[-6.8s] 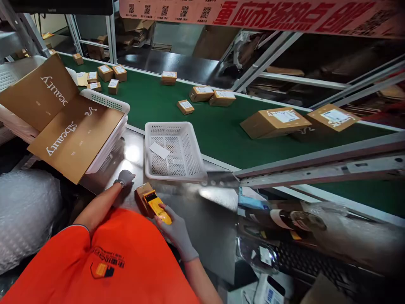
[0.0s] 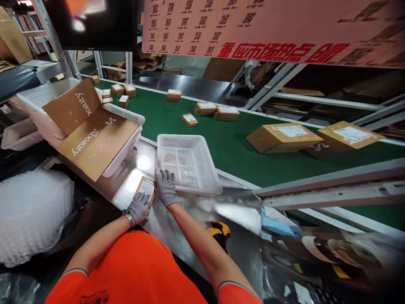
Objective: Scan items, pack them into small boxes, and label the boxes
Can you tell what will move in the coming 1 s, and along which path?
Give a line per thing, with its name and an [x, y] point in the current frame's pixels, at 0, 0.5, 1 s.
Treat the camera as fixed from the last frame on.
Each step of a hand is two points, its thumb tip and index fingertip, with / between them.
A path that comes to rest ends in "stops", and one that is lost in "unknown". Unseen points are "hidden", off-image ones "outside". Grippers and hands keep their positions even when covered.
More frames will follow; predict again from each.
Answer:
small brown cardboard box: [145, 192] [140, 195] [136, 202]
white shipping label: [146, 189] [140, 195] [134, 203]
left hand: [150, 209]/[150, 203] [140, 213]/[138, 202] [126, 210]/[125, 198]
right hand: [156, 182]/[154, 177] [144, 196]/[144, 182] [134, 205]/[134, 197]

